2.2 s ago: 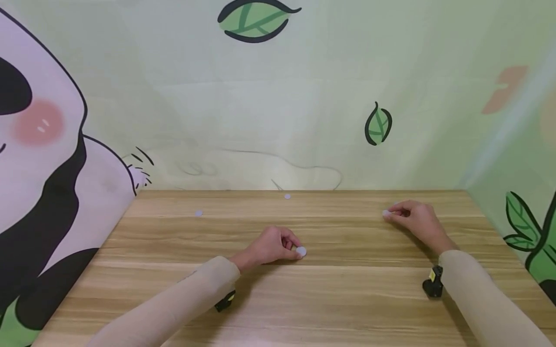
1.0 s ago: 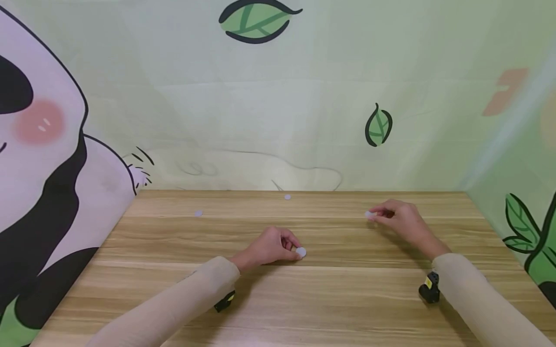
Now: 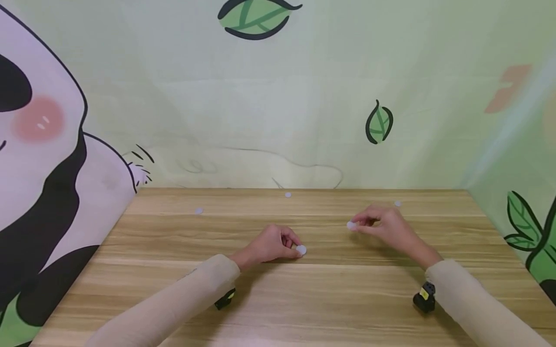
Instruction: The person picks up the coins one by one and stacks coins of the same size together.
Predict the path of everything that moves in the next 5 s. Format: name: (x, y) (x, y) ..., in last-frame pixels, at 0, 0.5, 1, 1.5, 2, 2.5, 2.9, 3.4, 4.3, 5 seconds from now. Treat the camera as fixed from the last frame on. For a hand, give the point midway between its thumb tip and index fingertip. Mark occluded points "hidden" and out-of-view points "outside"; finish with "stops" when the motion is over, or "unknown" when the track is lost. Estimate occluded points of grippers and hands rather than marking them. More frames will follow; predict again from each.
silver coin: (352, 226) (345, 242) (344, 250) stops
right hand: (344, 222) (337, 238) (336, 245) stops

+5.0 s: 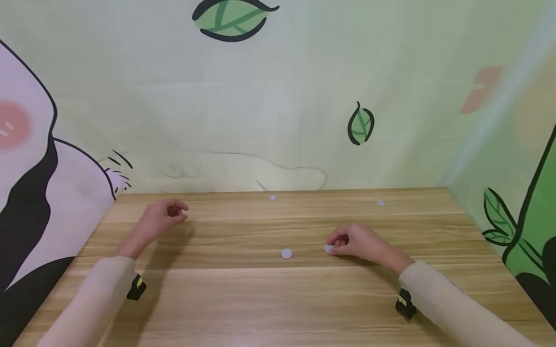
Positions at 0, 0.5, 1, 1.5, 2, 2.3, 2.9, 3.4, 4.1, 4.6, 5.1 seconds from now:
silver coin: (181, 217) (181, 217) (181, 217) (182, 216) (183, 215) (184, 215) (182, 213) (187, 209) (207, 207) (214, 207) (220, 205)
left hand: (192, 211) (183, 209) (186, 210) (189, 211) (189, 212) (189, 212) (188, 210) (192, 207) (209, 205) (217, 204) (223, 204)

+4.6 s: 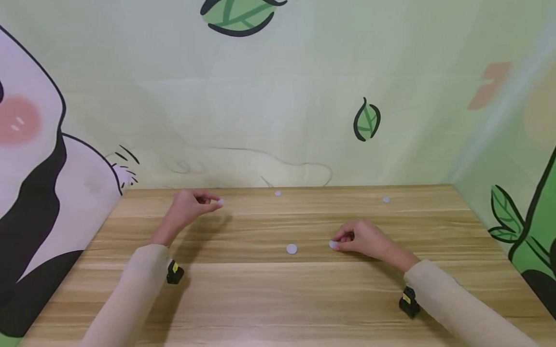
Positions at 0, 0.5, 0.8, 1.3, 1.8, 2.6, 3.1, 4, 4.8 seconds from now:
silver coin: (221, 202) (227, 200) (232, 203) (246, 206) (261, 211) (278, 217) (295, 220) (307, 222) (315, 224)
left hand: (223, 200) (228, 200) (234, 201) (246, 206) (259, 210) (276, 216) (291, 218) (302, 219) (310, 221)

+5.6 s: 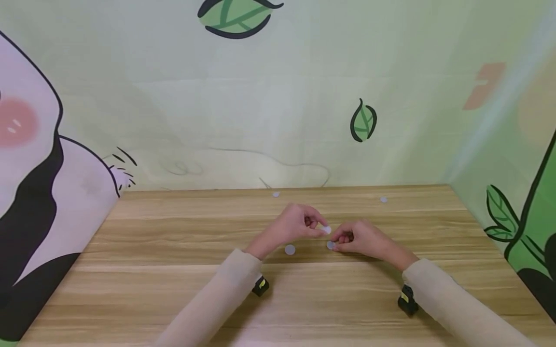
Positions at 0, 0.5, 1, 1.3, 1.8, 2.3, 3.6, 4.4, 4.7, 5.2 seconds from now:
silver coin: (327, 229) (332, 238) (329, 240) (330, 242) (331, 244) stops
left hand: (320, 227) (324, 234) (323, 236) stops
right hand: (324, 240) (326, 241) (324, 240) (325, 240) (326, 240) (327, 238) (329, 236) (374, 195) (380, 196) (373, 198)

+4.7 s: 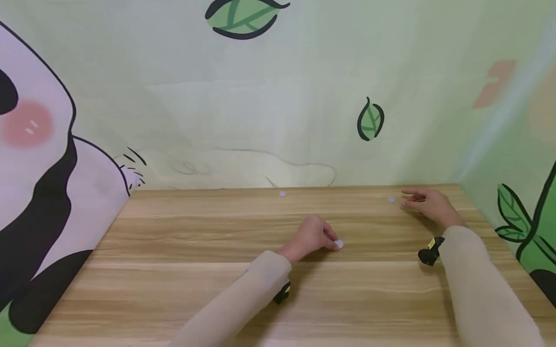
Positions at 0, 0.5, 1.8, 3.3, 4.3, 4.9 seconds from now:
small silver coin: (392, 200) (391, 199) (391, 200) (387, 201) (388, 207) (385, 214)
right hand: (387, 194) (380, 196) (378, 198) (375, 198) (376, 205) (373, 211)

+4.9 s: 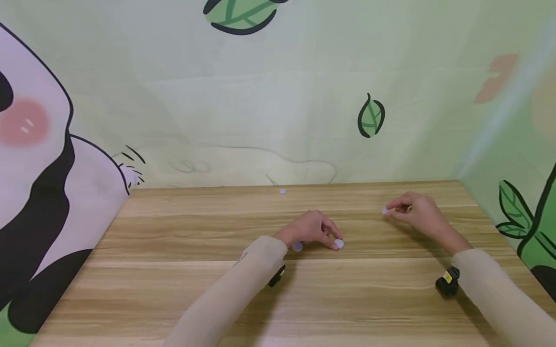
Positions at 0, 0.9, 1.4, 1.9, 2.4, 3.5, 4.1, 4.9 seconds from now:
small silver coin: (386, 211) (371, 229) (365, 238) stops
left hand: (331, 238) (331, 239) (331, 239) (331, 239) (331, 239) (312, 200) (279, 187) (277, 187)
right hand: (374, 209) (359, 225) (354, 234) stops

